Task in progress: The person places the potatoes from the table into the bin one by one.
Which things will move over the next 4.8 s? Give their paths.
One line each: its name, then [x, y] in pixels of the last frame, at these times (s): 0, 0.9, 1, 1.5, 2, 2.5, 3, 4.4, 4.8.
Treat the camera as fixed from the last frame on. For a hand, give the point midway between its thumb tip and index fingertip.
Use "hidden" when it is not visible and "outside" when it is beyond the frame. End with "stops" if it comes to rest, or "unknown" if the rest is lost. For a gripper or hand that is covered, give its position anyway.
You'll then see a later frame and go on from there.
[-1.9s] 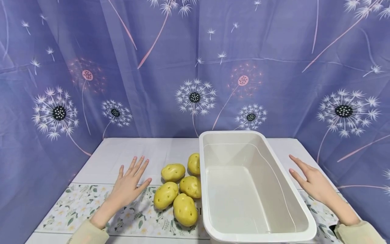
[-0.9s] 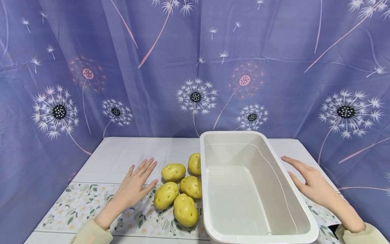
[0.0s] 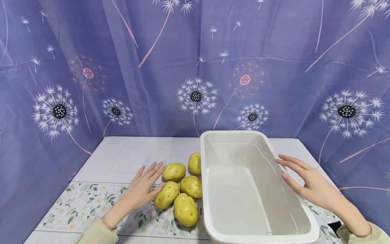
left hand: [167, 175] [173, 182] [173, 182] [173, 186] [173, 189] [174, 191] [174, 193] [173, 197] [172, 197]
right hand: [281, 169] [272, 179] [272, 179] [271, 180] [269, 183] [267, 189] [266, 196] [266, 196] unknown

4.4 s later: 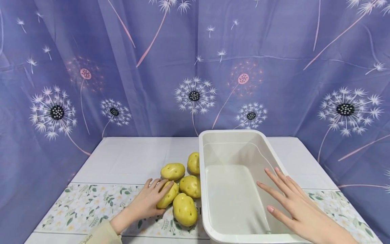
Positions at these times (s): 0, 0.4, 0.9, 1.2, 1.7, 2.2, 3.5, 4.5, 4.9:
yellow potato: [166, 195] [166, 195] [165, 194] [167, 192] [169, 190] [171, 187] [179, 173] [189, 163] [197, 159]
left hand: [172, 196] [171, 197] [170, 197] [172, 195] [173, 194] [175, 190] [183, 176] [195, 166] [202, 164]

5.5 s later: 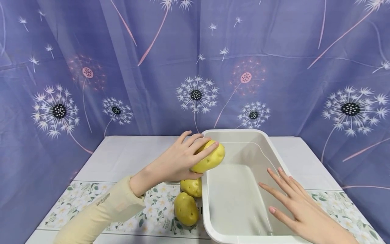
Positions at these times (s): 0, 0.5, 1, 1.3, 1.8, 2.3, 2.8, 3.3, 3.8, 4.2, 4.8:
yellow potato: [207, 157] [216, 156] [222, 154] [223, 154] [227, 158] [233, 164] [236, 169] [237, 170] [236, 170] [236, 170] [225, 173]
left hand: [212, 161] [220, 160] [226, 158] [227, 157] [232, 161] [237, 167] [239, 173] stops

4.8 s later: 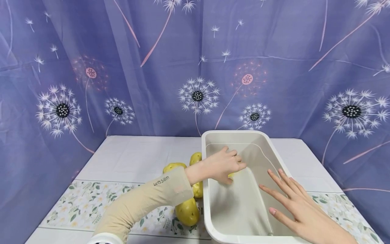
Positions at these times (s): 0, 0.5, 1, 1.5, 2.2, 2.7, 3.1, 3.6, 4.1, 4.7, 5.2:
yellow potato: [226, 174] [218, 181] stops
left hand: [240, 175] [238, 172] [237, 172] [231, 173] [225, 176] [221, 176] [216, 178] [209, 178] [201, 176] [194, 175] [190, 178]

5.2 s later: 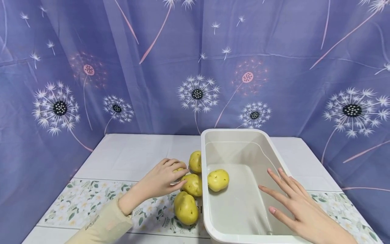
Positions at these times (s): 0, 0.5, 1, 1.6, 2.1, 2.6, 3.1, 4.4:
left hand: [189, 177] [190, 188] [191, 198] [195, 207] [196, 212] [194, 213] [192, 213] [188, 211]

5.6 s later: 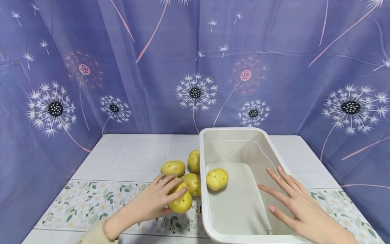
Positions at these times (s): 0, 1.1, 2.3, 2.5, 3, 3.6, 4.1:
yellow potato: [179, 196] [186, 188] [195, 181] [196, 179] [199, 175] [206, 170] [210, 167]
left hand: [183, 203] [187, 194] [197, 184] [198, 183] [201, 176] [207, 174] [212, 173]

